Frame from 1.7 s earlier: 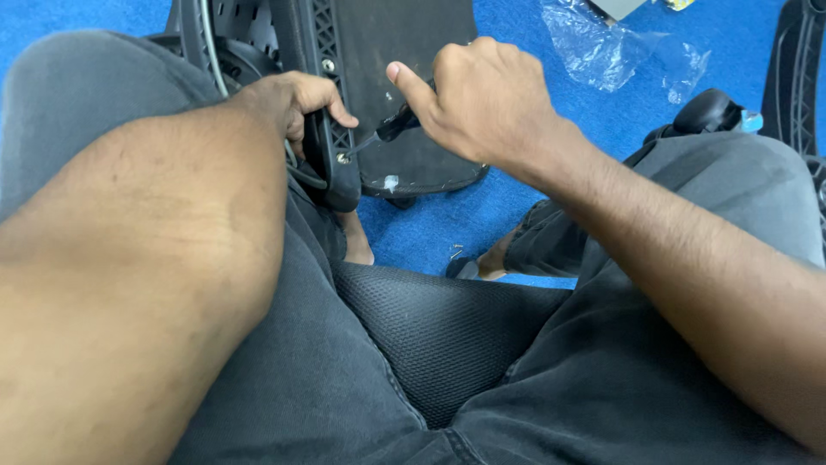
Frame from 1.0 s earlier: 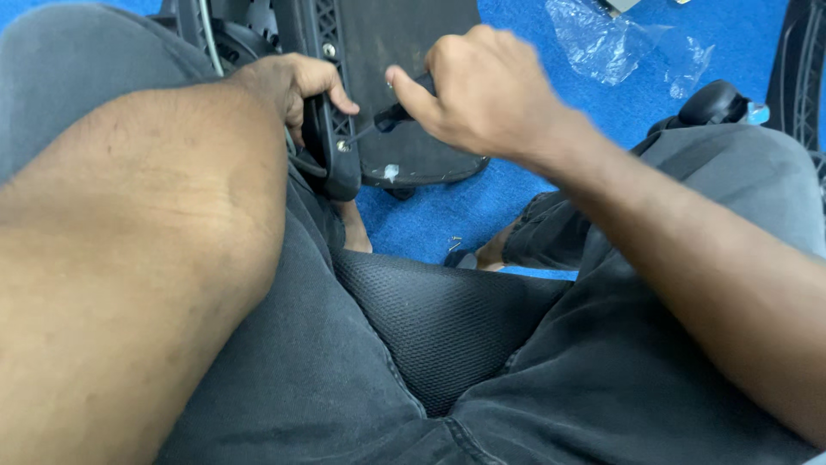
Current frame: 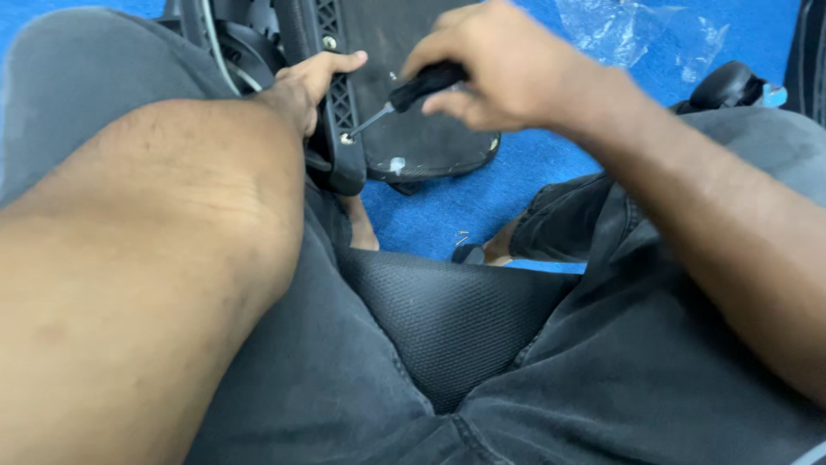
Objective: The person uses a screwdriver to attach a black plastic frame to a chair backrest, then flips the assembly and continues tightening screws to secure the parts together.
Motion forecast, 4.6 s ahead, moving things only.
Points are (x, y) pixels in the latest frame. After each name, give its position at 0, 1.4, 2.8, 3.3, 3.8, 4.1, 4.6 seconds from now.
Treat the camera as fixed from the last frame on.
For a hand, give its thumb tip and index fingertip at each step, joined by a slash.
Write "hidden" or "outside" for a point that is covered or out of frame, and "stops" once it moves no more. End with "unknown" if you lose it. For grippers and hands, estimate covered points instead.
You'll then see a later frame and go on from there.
black-handled screwdriver: (410, 94) (416, 118) (414, 116) (448, 81) (455, 94) (450, 92) (422, 103)
black plastic loop armrest: (312, 39) (317, 51) (327, 50) (309, 54) (302, 38) (309, 36) hidden
left hand: (350, 88)/(312, 101) (360, 79)/(312, 97) (376, 79)/(324, 93) (367, 143)/(303, 115) (358, 145)/(326, 127) (352, 138)/(323, 124) unknown
right hand: (432, 113)/(413, 74) (434, 117)/(448, 85) (425, 99)/(456, 84) (452, 68)/(498, 71) (458, 75)/(493, 83) (461, 77)/(474, 77) (450, 76)/(450, 76)

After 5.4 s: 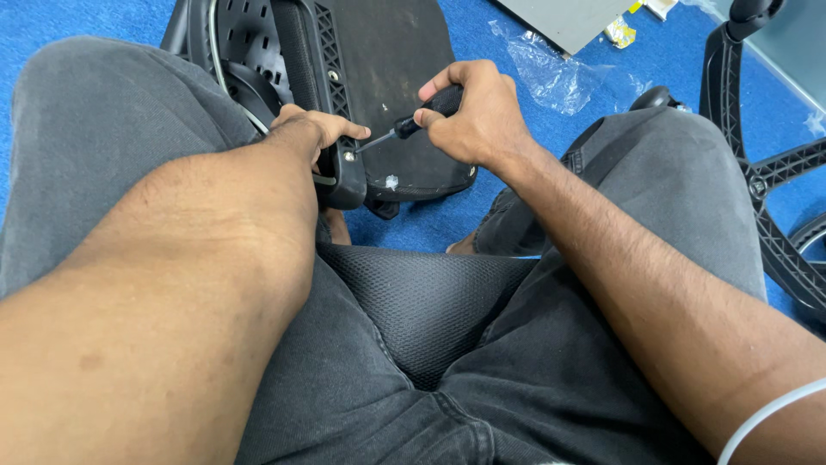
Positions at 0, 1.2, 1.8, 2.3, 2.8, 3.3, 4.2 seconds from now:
black-handled screwdriver: (408, 125) (414, 119) (438, 110) (433, 112) (421, 116) (397, 142) (409, 142)
right hand: (420, 118)/(430, 101) (425, 108)/(433, 129) (459, 119)/(449, 96) (456, 119)/(445, 96) (455, 117)/(425, 102) (416, 140)/(412, 130) (428, 153)/(420, 129)

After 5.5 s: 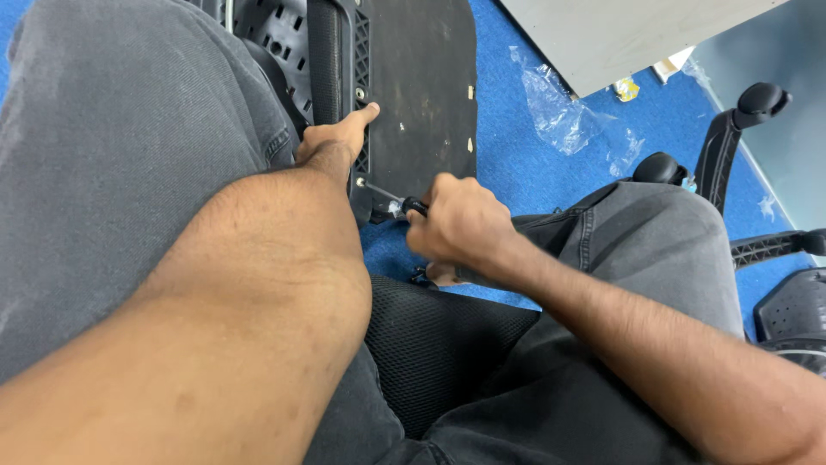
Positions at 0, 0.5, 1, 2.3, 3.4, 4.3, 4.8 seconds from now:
black-handled screwdriver: (413, 207) (453, 161) (428, 174) (440, 176) (435, 163) (445, 164) (434, 164)
black padded chair cushion: (416, 84) (435, 78) (425, 94) (423, 90) (416, 105) (419, 92) (417, 104)
black plastic loop armrest: (341, 84) (366, 69) (351, 92) (350, 80) (348, 98) (349, 86) (350, 94)
right hand: (416, 215)/(441, 208) (467, 161)/(463, 168) (449, 185)/(447, 165) (440, 182)/(448, 186) (448, 161)/(447, 165) (453, 148)/(461, 176) (461, 174)/(442, 151)

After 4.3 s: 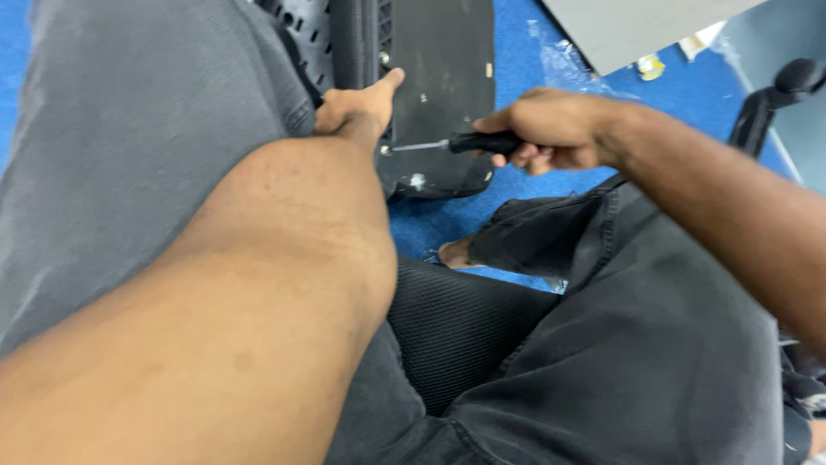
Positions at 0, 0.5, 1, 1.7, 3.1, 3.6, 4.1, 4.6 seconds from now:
black-handled screwdriver: (462, 142) (452, 141) (448, 144) (463, 155) (457, 140) (435, 163) (485, 201) (515, 221)
black padded chair cushion: (436, 67) (434, 80) (435, 77) (436, 68) (448, 67) (442, 62) (440, 72) (481, 66)
black plastic loop armrest: (364, 58) (365, 67) (363, 63) (364, 58) (375, 52) (367, 54) (365, 37) (395, 5)
left hand: (400, 81)/(344, 111) (401, 80)/(350, 112) (399, 77)/(351, 111) (402, 81)/(347, 113) (412, 85)/(353, 112) (405, 88)/(346, 118) (410, 91)/(343, 104) (451, 83)/(403, 77)
right hand: (471, 125)/(478, 156) (480, 153)/(460, 128) (479, 155)/(459, 134) (466, 142)/(476, 172) (478, 152)/(480, 134) (442, 167)/(467, 152) (488, 184)/(485, 221) (519, 167)/(512, 203)

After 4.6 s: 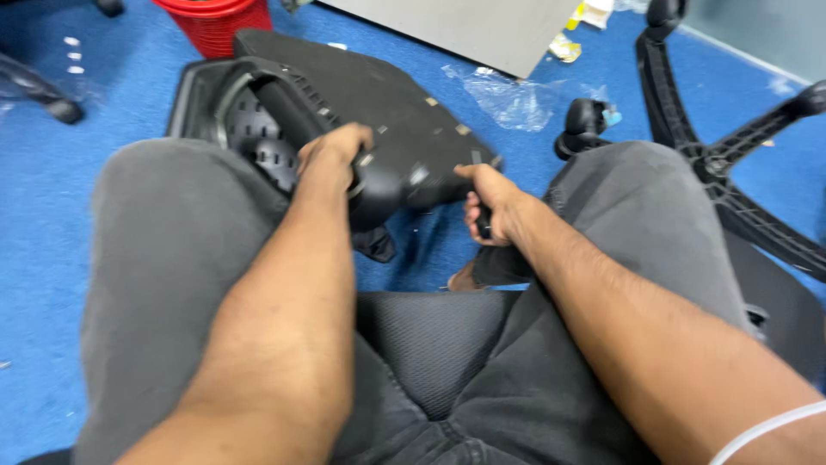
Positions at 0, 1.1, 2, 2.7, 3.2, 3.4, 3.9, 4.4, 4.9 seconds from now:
black-handled screwdriver: (483, 207) (554, 77) (510, 88) (557, 52) (519, 25) (521, 28) (532, 40) (533, 45) (533, 92)
black padded chair cushion: (381, 116) (429, 65) (446, 50) (377, 83) (393, 41) (395, 37) (404, 52) (442, 68) (478, 169)
black plastic loop armrest: (297, 119) (387, 180) (412, 243) (419, 253) (382, 239) (393, 230) (396, 237) (378, 238) hidden
black plastic loop armrest: hidden hidden hidden hidden (215, 160) (226, 163) (221, 156) (224, 62) outside
left hand: (368, 142)/(336, 158) (396, 145)/(400, 155) (427, 86)/(395, 94) (483, 77)/outside (318, 189)/(279, 199) (326, 188)/(289, 202) (302, 163)/(272, 186) (309, 77)/(253, 101) (463, 25)/(380, 40)
right hand: (458, 166)/(470, 195) (499, 70)/(525, 76) (440, 117)/(512, 104) (517, 31)/(491, 68) (449, 36)/(479, 47) (455, 34)/(480, 43) (466, 42)/(482, 51) (465, 61)/(503, 78) (461, 117)/(486, 121)

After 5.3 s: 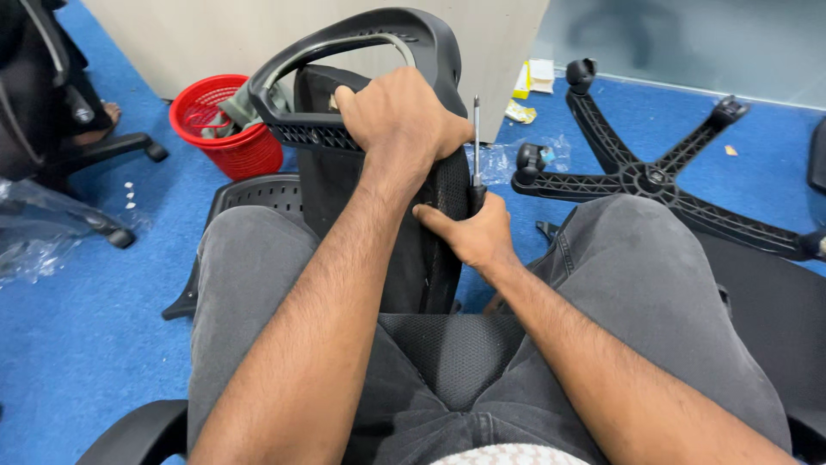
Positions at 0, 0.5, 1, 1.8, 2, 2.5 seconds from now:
black-handled screwdriver: (476, 185) (484, 190) (479, 192) (502, 156) (504, 156) (509, 164)
black padded chair cushion: (368, 200) (357, 194) (346, 197) (382, 224) stops
black plastic loop armrest: (361, 78) (387, 95) (398, 106) (415, 116) (432, 132) (428, 131)
left hand: (456, 132)/(425, 125) (457, 168)/(443, 156) (457, 169)/(433, 154) (480, 181)/(428, 157) (444, 122)/(401, 80) (427, 136)/(425, 119)
right hand: (421, 213)/(445, 203) (421, 221)/(441, 205) (433, 210)/(438, 208) (460, 146)/(461, 172) (460, 151)/(460, 175) (471, 148)/(467, 176)

